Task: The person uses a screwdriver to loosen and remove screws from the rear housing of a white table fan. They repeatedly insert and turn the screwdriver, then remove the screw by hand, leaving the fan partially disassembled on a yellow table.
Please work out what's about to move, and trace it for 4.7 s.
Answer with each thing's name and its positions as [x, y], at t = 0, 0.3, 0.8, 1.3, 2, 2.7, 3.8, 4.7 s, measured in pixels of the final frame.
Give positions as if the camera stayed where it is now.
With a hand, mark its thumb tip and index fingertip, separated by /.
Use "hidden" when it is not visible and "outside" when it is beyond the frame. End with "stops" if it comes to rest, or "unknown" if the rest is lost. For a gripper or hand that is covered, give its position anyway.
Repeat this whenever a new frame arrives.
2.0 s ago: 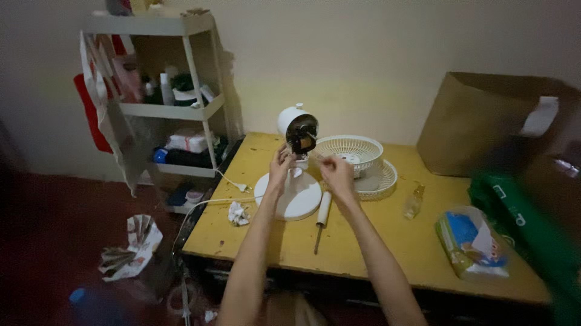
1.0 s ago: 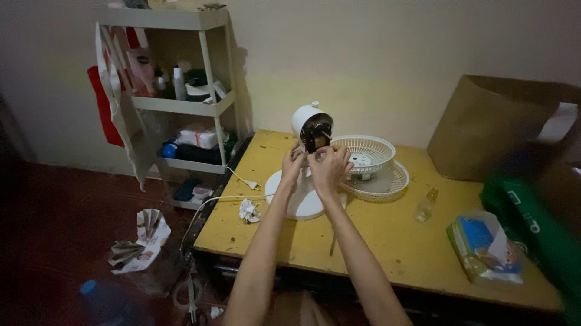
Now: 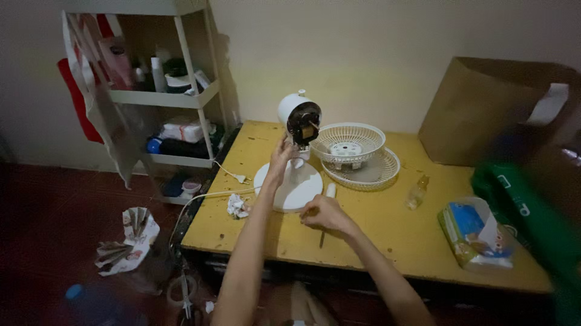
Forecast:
left hand: [292, 145]/[285, 132] [295, 147]/[289, 135] [295, 146]/[294, 134] [293, 136]/[304, 141] [279, 138]/[289, 133] [312, 159]/[299, 138] [308, 155]/[296, 135] [295, 134]/[294, 130]
right hand: [304, 222]/[302, 215] [324, 169]/[324, 163] [325, 140]/[329, 121] [338, 127]/[339, 112] [337, 132]/[351, 119] [335, 133]/[355, 110] [325, 144]/[335, 123] [332, 198]/[328, 199]

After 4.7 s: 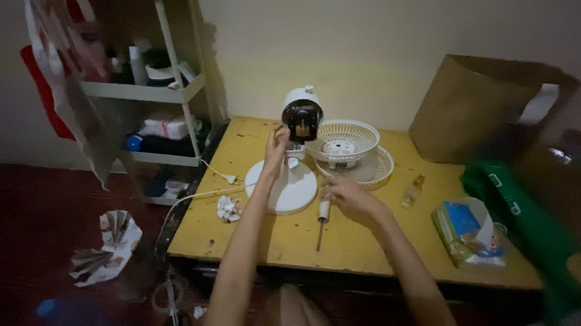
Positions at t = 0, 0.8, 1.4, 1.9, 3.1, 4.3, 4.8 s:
white-handled screwdriver: [324, 209] [313, 183] [312, 178] [313, 178] [320, 174] [319, 176] [325, 181]
left hand: [287, 132]/[286, 127] [285, 122]/[293, 123] [278, 121]/[302, 128] [281, 122]/[292, 121] [280, 121]/[300, 124] [281, 122]/[302, 127] [280, 125]/[295, 125]
right hand: [327, 200]/[322, 201] [322, 181]/[303, 180] [323, 174]/[304, 174] [323, 173]/[303, 172] [325, 165]/[310, 161] [326, 160]/[306, 156] [316, 169]/[318, 165]

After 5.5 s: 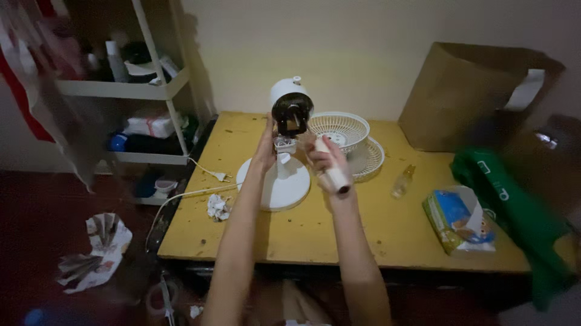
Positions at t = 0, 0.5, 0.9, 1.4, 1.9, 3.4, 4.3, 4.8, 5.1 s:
white-handled screwdriver: [330, 161] [329, 170] [326, 173] [319, 176] [316, 173] [323, 154] [352, 206] [300, 175] [298, 177]
right hand: [327, 138]/[316, 140] [314, 155]/[315, 156] [317, 151]/[315, 143] [308, 156]/[305, 152] [307, 154]/[309, 141] [320, 156]/[330, 148] [350, 214]/[363, 206] [293, 188]/[307, 186] [292, 188]/[305, 188]

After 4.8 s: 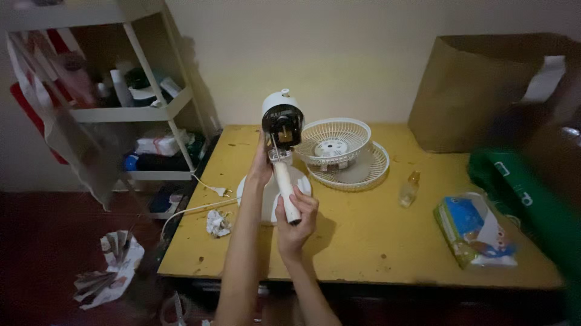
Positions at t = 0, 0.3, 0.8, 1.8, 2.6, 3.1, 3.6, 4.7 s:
white-handled screwdriver: [286, 187] [284, 189] [283, 187] [271, 186] [276, 181] [274, 186] [275, 186] [269, 179]
right hand: [280, 200]/[293, 198] [279, 201]/[292, 200] [276, 201]/[293, 195] [267, 202]/[265, 190] [266, 192]/[274, 186] [266, 196]/[276, 193] [276, 205]/[272, 200] [281, 180]/[268, 172]

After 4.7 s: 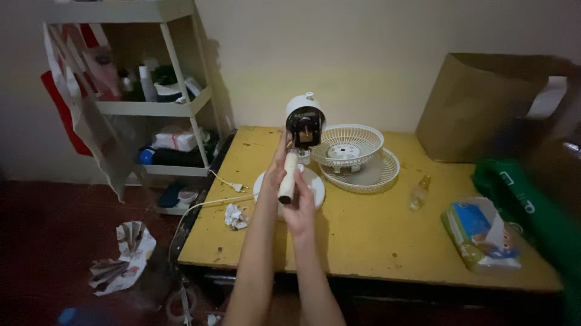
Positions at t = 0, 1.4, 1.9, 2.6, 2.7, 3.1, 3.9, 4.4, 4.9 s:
white table fan body: [300, 156] [300, 154] [298, 155] [300, 157] [298, 158] [303, 159] [289, 159] [278, 148] [287, 150]
white-handled screwdriver: [290, 174] [303, 175] [311, 192] [365, 172] [384, 174] [390, 149] [369, 148] [351, 122] [347, 118]
left hand: [281, 131]/[301, 139] [284, 130]/[301, 138] [283, 129]/[302, 133] [282, 134]/[291, 136] [282, 135]/[299, 135] [286, 134]/[305, 134] [272, 141]/[290, 138] [252, 129]/[285, 123] [266, 131]/[287, 128]
right hand: [302, 176]/[289, 168] [305, 160]/[295, 158] [314, 185]/[298, 183] [362, 195]/[375, 171] [385, 188]/[390, 165] [403, 153]/[416, 144] [384, 150]/[393, 144] [363, 123]/[373, 117] [356, 118]/[366, 114]

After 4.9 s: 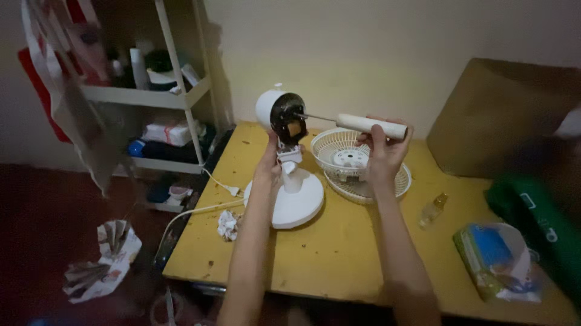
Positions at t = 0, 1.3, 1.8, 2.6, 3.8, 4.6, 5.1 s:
white-handled screwdriver: [363, 124] [353, 110] [350, 111] [347, 111] [360, 109] [363, 112] [358, 113]
left hand: [267, 132]/[291, 130] [262, 122]/[293, 115] [261, 122]/[292, 114] [268, 125]/[300, 118] [277, 127]/[312, 131] [272, 127]/[304, 124] [268, 127]/[300, 122]
right hand: [375, 125]/[387, 121] [362, 110]/[377, 105] [358, 112]/[371, 106] [354, 118]/[376, 102] [372, 112]/[390, 101] [390, 110]/[391, 105] [376, 118]/[388, 105]

